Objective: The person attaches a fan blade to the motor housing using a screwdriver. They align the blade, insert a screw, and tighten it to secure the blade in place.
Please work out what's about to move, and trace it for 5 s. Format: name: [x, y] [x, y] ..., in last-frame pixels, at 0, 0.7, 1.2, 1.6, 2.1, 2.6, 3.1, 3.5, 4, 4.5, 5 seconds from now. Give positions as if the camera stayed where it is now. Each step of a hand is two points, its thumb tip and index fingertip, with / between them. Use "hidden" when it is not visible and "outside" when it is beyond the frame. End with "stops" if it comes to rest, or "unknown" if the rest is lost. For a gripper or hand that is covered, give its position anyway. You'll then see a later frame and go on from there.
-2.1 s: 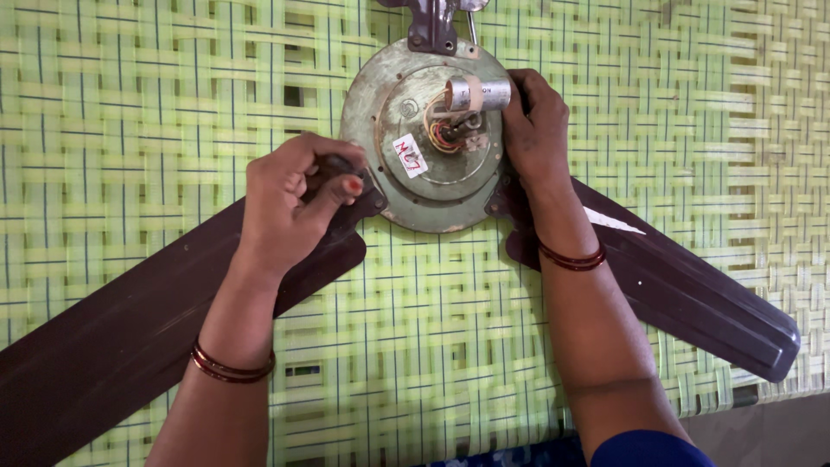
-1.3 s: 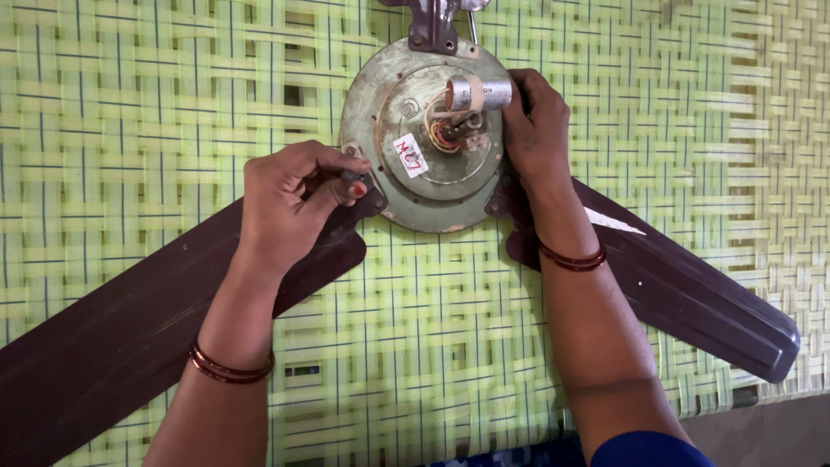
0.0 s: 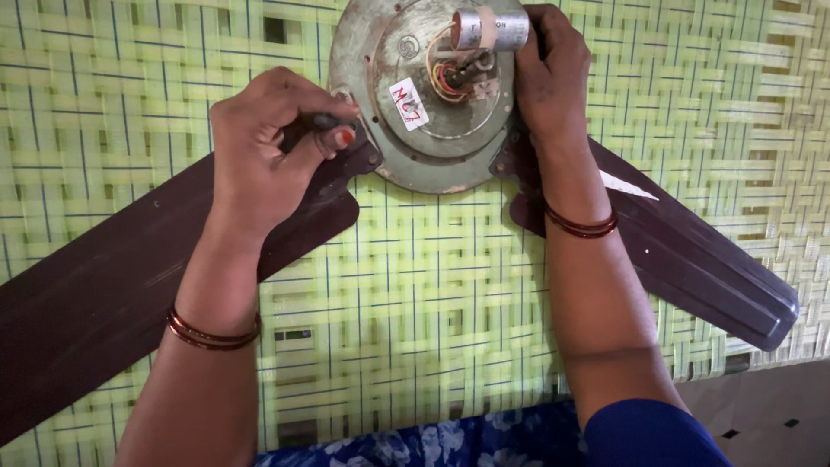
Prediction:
small dark-handled screwdriver: [324, 122] [323, 113] [324, 118] [321, 117] [310, 106] [310, 105] [307, 101] stops
left hand: [351, 128]/[347, 111] [339, 113]/[338, 88] [344, 122]/[348, 103] [339, 119]/[337, 104] [330, 107]/[324, 86] [346, 97]/[333, 72] [333, 102]/[323, 86] [333, 101]/[323, 85] [328, 90]/[320, 84] stops

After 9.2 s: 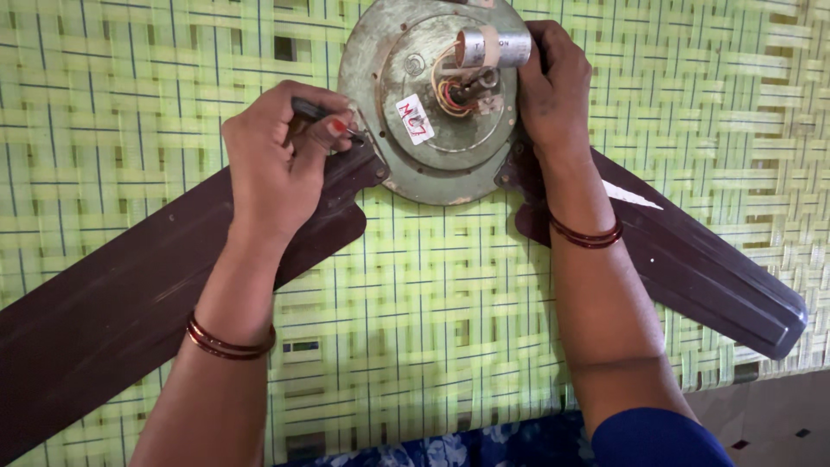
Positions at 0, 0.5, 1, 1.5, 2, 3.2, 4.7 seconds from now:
small dark-handled screwdriver: [324, 117] [325, 116] [331, 122] [296, 102] [325, 117] [312, 111] [302, 110]
left hand: [345, 112]/[341, 105] [342, 111]/[342, 104] [347, 109]/[345, 104] [318, 93]/[313, 89] [348, 113]/[341, 103] [339, 104]/[330, 94] [335, 104]/[325, 90]

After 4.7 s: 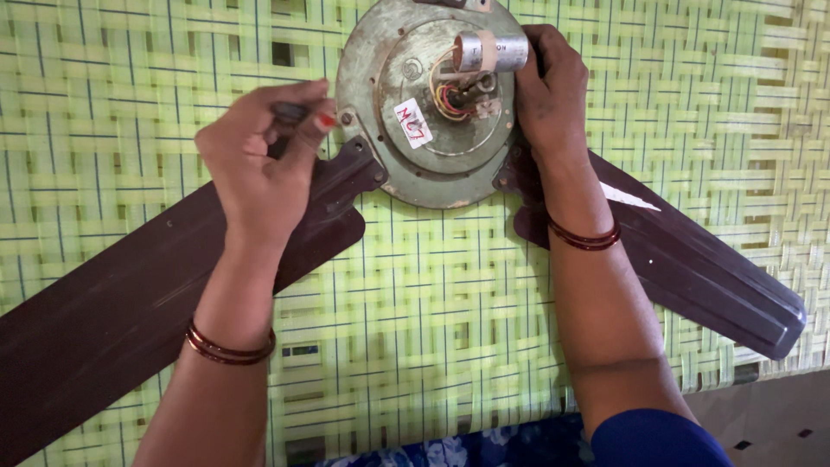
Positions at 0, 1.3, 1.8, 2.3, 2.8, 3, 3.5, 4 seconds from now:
small dark-handled screwdriver: [300, 114] [326, 121] [320, 120] [335, 129] [322, 125] [342, 137] [356, 151] [362, 156]
left hand: [332, 108]/[322, 94] [348, 121]/[342, 104] [349, 116]/[337, 102] [360, 123]/[348, 108] [351, 114]/[338, 108] [368, 140]/[356, 128] [380, 161]/[367, 149] [383, 164]/[372, 147]

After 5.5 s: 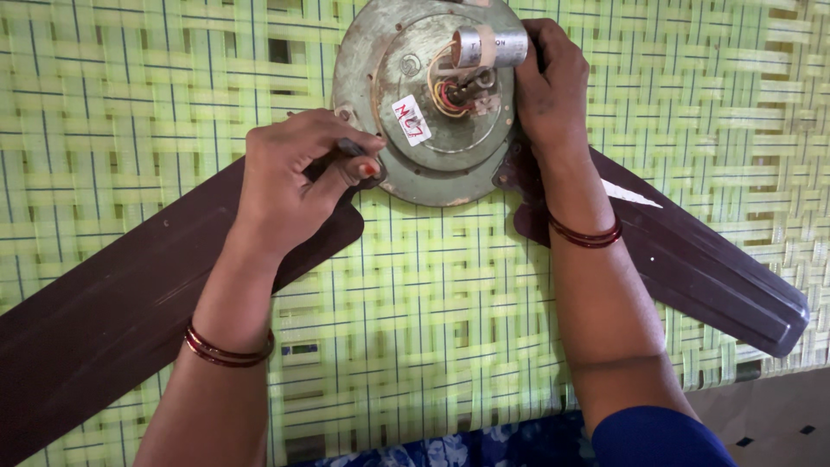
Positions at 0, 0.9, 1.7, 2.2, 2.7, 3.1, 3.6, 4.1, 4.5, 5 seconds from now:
left hand: [374, 156]/[377, 139] [374, 158]/[377, 132] [378, 164]/[364, 145] [378, 170]/[365, 154] [378, 168]/[366, 156] [382, 168]/[359, 155] [379, 166]/[358, 159] [368, 160]/[370, 149] stops

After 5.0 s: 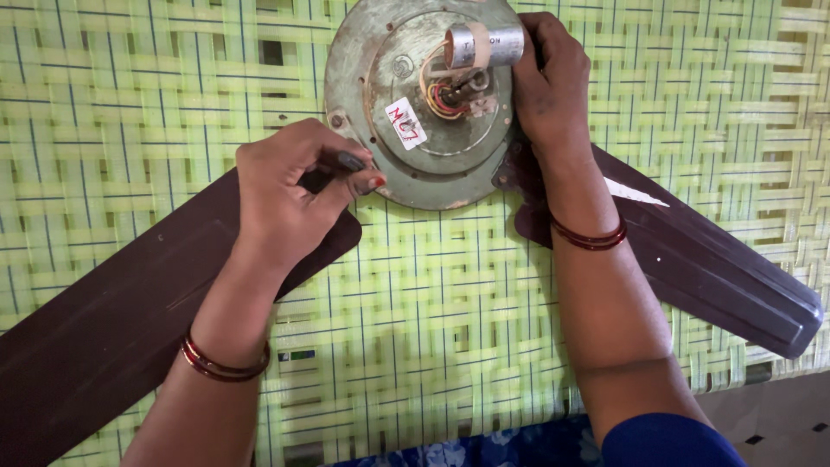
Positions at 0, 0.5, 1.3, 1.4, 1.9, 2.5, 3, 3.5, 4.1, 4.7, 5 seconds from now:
small dark-handled screwdriver: [349, 162] [346, 161] [349, 165] [348, 165] [339, 169] [331, 142] [345, 143] [354, 148] [364, 161] [369, 179] [359, 185]
left hand: [381, 167]/[364, 155] [365, 168]/[366, 155] [377, 175]/[375, 151] [375, 171]/[375, 150] [340, 171]/[342, 158] [341, 149]/[321, 85] [350, 151]/[341, 104] [357, 155]/[354, 124] [364, 166]/[371, 150] [363, 174]/[378, 170] [374, 180]/[378, 176]

